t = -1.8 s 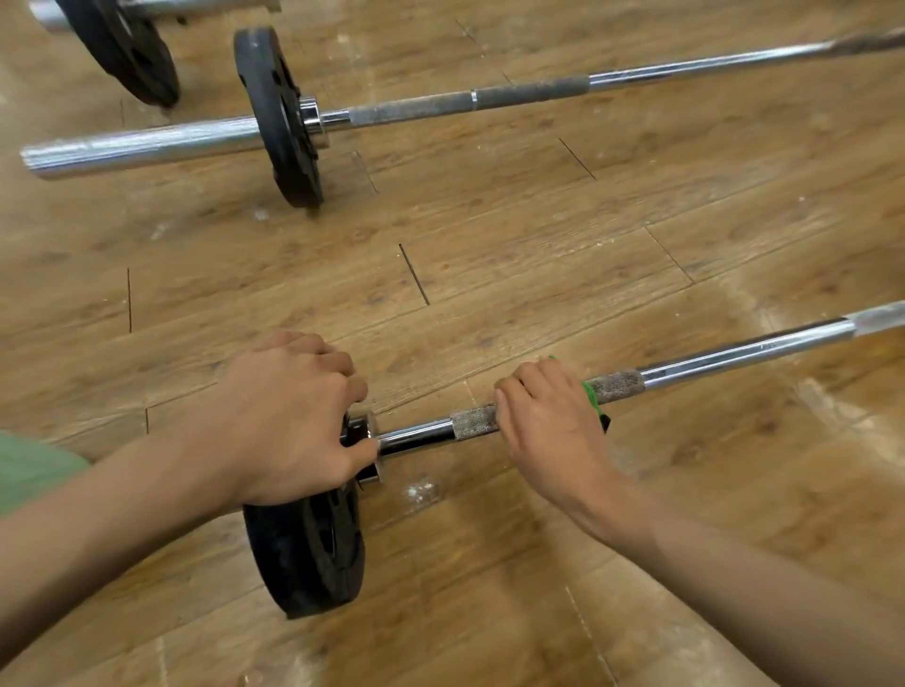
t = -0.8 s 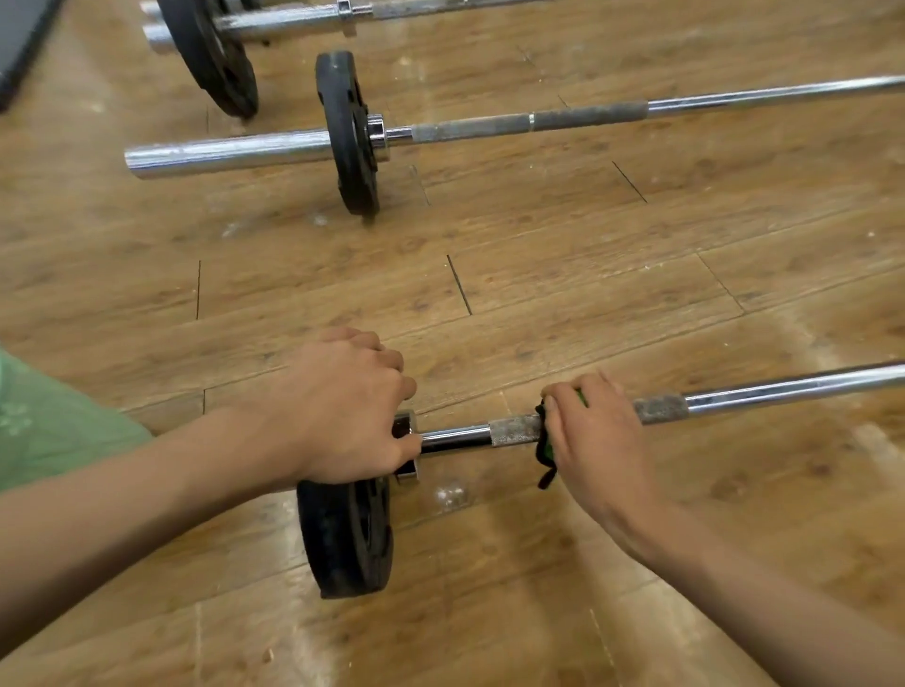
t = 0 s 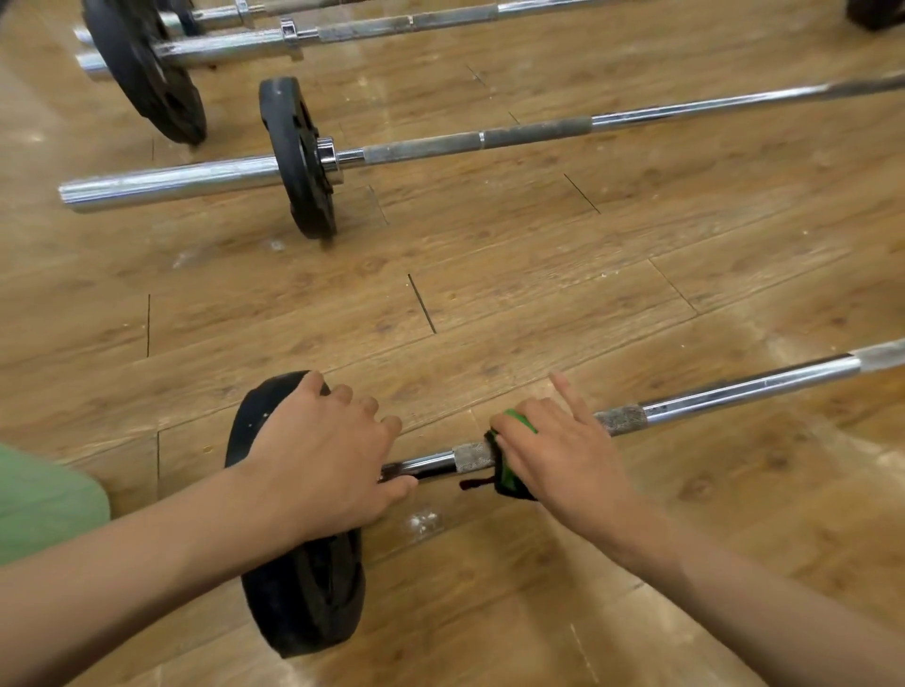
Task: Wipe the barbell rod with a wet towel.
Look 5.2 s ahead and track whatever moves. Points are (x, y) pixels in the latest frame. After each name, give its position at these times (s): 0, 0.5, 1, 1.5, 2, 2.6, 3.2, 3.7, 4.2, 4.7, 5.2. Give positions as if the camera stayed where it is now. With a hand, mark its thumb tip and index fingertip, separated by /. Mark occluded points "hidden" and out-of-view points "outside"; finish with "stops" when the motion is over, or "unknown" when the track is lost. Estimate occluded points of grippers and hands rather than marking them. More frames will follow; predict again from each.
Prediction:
green towel with black trim: (512, 456) (472, 437) (526, 422) (603, 424) (652, 431) (614, 427) (657, 419) (645, 427) (627, 416) (594, 393) (626, 385)
chrome barbell with black plates: (752, 388) (762, 381) (763, 386) (760, 391) (786, 387) (767, 379) (767, 378) (768, 379) (763, 379) (744, 354) (740, 346)
left hand: (420, 473)/(383, 427) (428, 431)/(388, 416) (428, 445)/(397, 418) (414, 468)/(374, 447) (529, 473)/(486, 377) (487, 409)/(449, 388) (481, 420)/(459, 408) (477, 421)/(460, 413) (480, 414)/(465, 402) (475, 375)/(453, 386) (474, 360)/(451, 373)
right hand: (507, 432)/(508, 426) (461, 441)/(464, 442) (512, 443)/(511, 434) (613, 397)/(604, 409) (667, 385)/(664, 389) (617, 386)/(614, 389) (665, 373)/(658, 385) (660, 378)/(651, 385) (632, 382)/(626, 383) (611, 360)/(603, 363) (654, 342)/(644, 346)

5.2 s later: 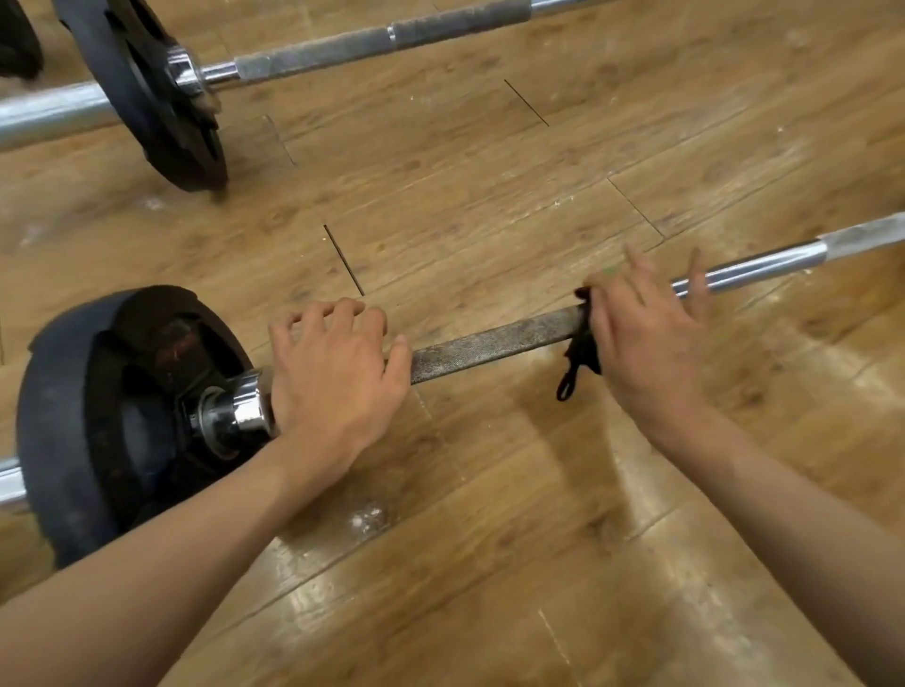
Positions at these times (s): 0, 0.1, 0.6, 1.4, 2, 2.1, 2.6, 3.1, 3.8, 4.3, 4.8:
green towel with black trim: (585, 337) (651, 302) (614, 329) (446, 435) (451, 450) (547, 454) (573, 445) (446, 467) (665, 371) (646, 386) (620, 403)
chrome barbell with black plates: (718, 280) (711, 284) (721, 298) (760, 355) (780, 380) (778, 376) (776, 372) (754, 381) (770, 346) (758, 343) (740, 343)
left hand: (395, 331)/(377, 345) (393, 331)/(376, 347) (395, 353)/(379, 366) (399, 426)/(400, 419) (398, 445)/(402, 430) (403, 450)/(401, 438) (428, 453)/(409, 451) (386, 429)/(396, 442) (572, 417)/(521, 425) (563, 425)/(538, 385) (570, 430)/(524, 409)
right hand: (615, 283)/(604, 288) (686, 263)/(663, 276) (637, 293)/(619, 309) (445, 424)/(443, 426) (465, 439)/(465, 439) (551, 409)/(545, 407) (584, 390)/(581, 390) (464, 434)/(459, 430) (666, 352)/(675, 322) (645, 376)/(630, 327) (568, 364)/(586, 365)

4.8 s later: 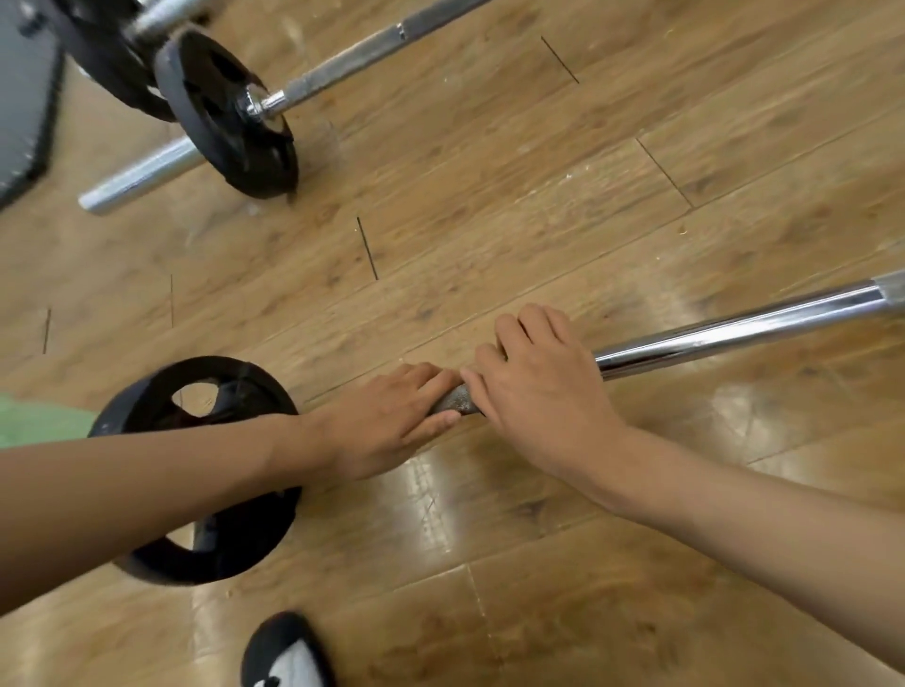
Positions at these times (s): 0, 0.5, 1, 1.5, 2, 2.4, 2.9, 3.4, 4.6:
green towel with black trim: (531, 395) (501, 408) (637, 396) (700, 396) (726, 442) (710, 433) (611, 421) (619, 409) (607, 359)
chrome barbell with black plates: (693, 341) (683, 363) (668, 390) (673, 405) (690, 461) (692, 443) (689, 412) (683, 398) (667, 350)
left hand: (461, 414)/(462, 391) (455, 466)/(481, 374) (444, 492)/(482, 410) (442, 542)/(479, 428) (454, 592)/(495, 487) (450, 543)/(489, 460) (444, 523)/(485, 430) (443, 501)/(483, 417) (436, 462)/(476, 368)
right hand: (474, 355)/(505, 356) (497, 412)/(511, 352) (634, 374)/(658, 352) (703, 369)/(716, 361) (727, 411)/(746, 412) (709, 407)/(723, 391) (613, 396)/(622, 389) (628, 375)/(642, 370) (609, 356)/(629, 328)

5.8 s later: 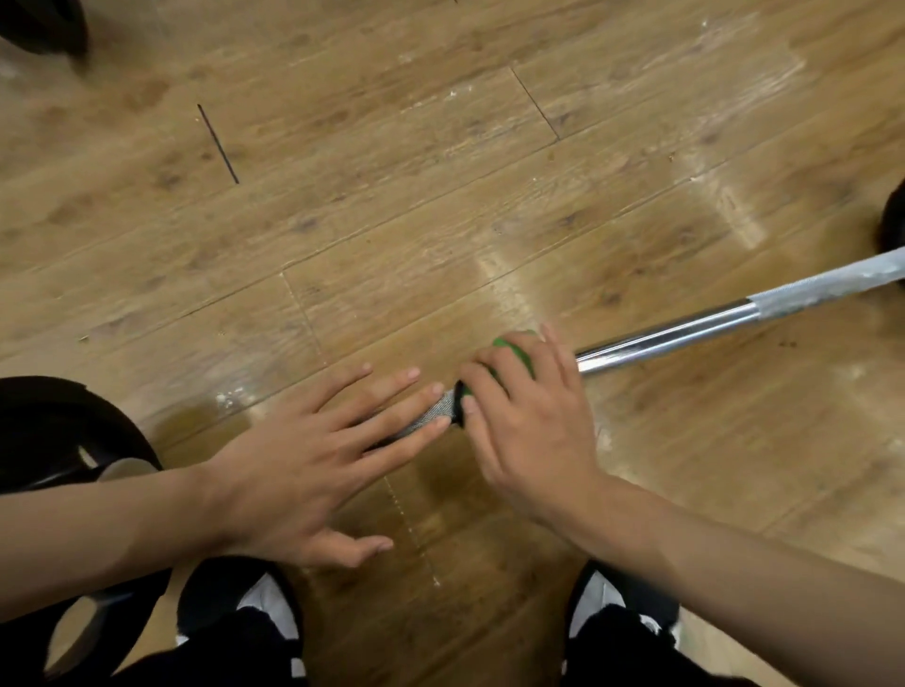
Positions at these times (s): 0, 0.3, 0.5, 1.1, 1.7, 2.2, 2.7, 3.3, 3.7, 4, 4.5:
green towel with black trim: (498, 368) (653, 360) (641, 343) (645, 324) (551, 341) (535, 346) (533, 335) (615, 315) (675, 288) (690, 284) (820, 256)
chrome barbell with black plates: (614, 353) (631, 372) (628, 371) (623, 340) (607, 328) (589, 321) (590, 306) (614, 320) (656, 300) (643, 302) (610, 319)
left hand: (398, 529)/(435, 401) (398, 555)/(436, 422) (401, 548)/(438, 419) (393, 511)/(431, 383) (387, 497)/(413, 362) (382, 494)/(414, 361) (383, 459)/(443, 351) (471, 414)/(517, 331) (529, 401)/(564, 310) (584, 355)/(627, 290) (623, 377)/(695, 304)
right hand: (475, 384)/(477, 369) (664, 345)/(661, 329) (631, 346)/(629, 340) (672, 299)/(662, 308) (558, 319)/(549, 309) (541, 316)/(548, 316) (527, 319)/(541, 318) (625, 312)/(614, 281) (687, 277)/(682, 259) (704, 278)/(695, 251) (834, 258)/(832, 221)

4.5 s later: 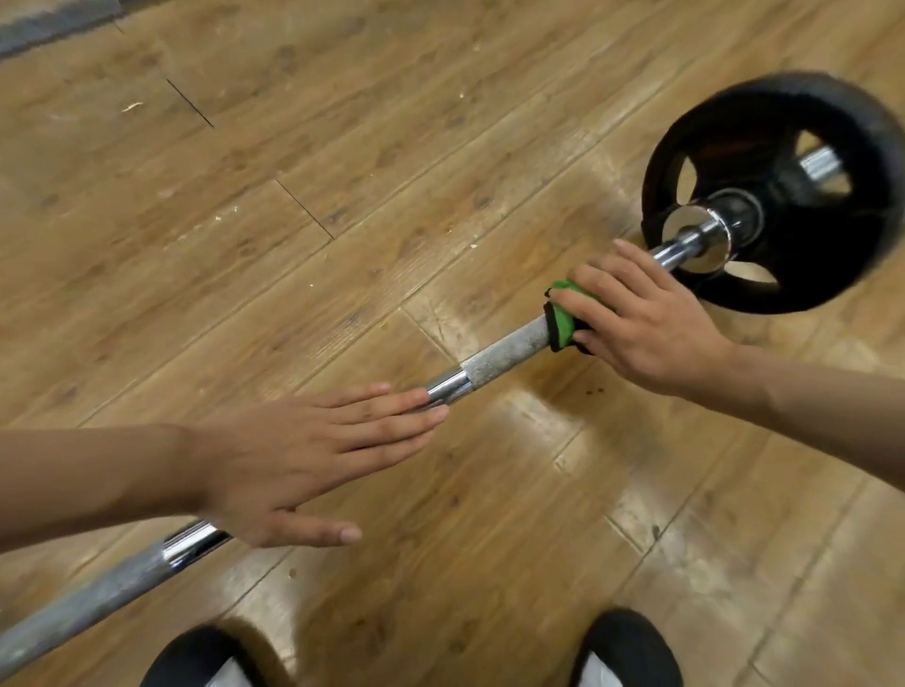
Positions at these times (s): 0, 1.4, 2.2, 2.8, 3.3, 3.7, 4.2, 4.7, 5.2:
green towel with black trim: (564, 316) (579, 381) (547, 399) (648, 340) (629, 337) (518, 370) (488, 299) (462, 271) (458, 267)
chrome barbell with black plates: (332, 458) (367, 524) (363, 525) (366, 528) (362, 518) (342, 488) (314, 428) (297, 380) (283, 355)
left hand: (365, 513)/(426, 412) (419, 552)/(480, 460) (413, 555)/(480, 458) (409, 557)/(478, 461) (399, 550)/(472, 455) (382, 515)/(455, 421) (359, 451)/(421, 356) (361, 413)/(385, 308) (351, 385)/(368, 281)
right hand: (573, 318)/(566, 279) (600, 333)/(590, 341) (540, 360)/(550, 377) (649, 307)/(643, 325) (630, 315)/(618, 320) (512, 360)/(508, 353) (484, 296)/(485, 305) (446, 271)/(449, 278) (417, 258)/(421, 269)

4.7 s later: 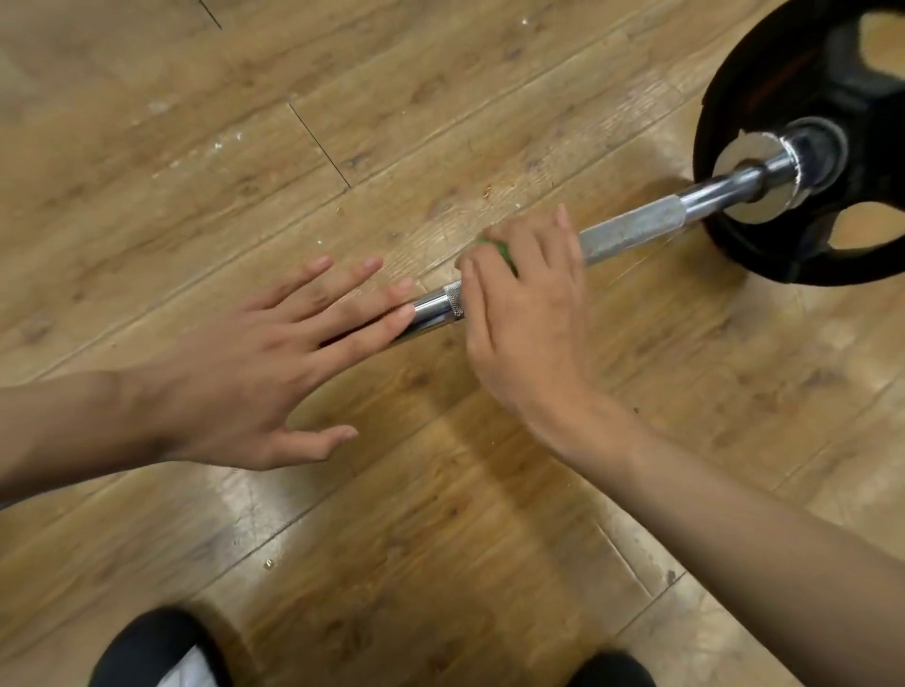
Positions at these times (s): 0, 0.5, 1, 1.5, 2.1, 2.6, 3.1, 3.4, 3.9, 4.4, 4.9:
green towel with black trim: (502, 258) (497, 252) (476, 266) (521, 277) (539, 412) (585, 474) (612, 558) (774, 490) (776, 465) (786, 367) (674, 323)
chrome barbell with black plates: (286, 371) (272, 338) (274, 330) (297, 392) (350, 534) (355, 625) (382, 675) outside (368, 665) (361, 596) (330, 512)
left hand: (358, 417)/(402, 295) (351, 382)/(386, 257) (353, 384)/(386, 255) (385, 459)/(418, 328) (413, 583)/(470, 465) outside/(495, 538) outside/(528, 618) outside/(540, 641) outside/(524, 608) (413, 629)/(498, 538) (381, 541)/(445, 429)
right hand: (483, 257)/(484, 263) (450, 236)/(452, 247) (548, 245)/(561, 220) (493, 272)/(494, 283) (524, 412)/(521, 406) (553, 461)/(558, 463) (554, 549)/(551, 535) (812, 450)/(779, 459) (816, 405)/(793, 411) (774, 377)/(744, 365) (691, 312)/(670, 295)

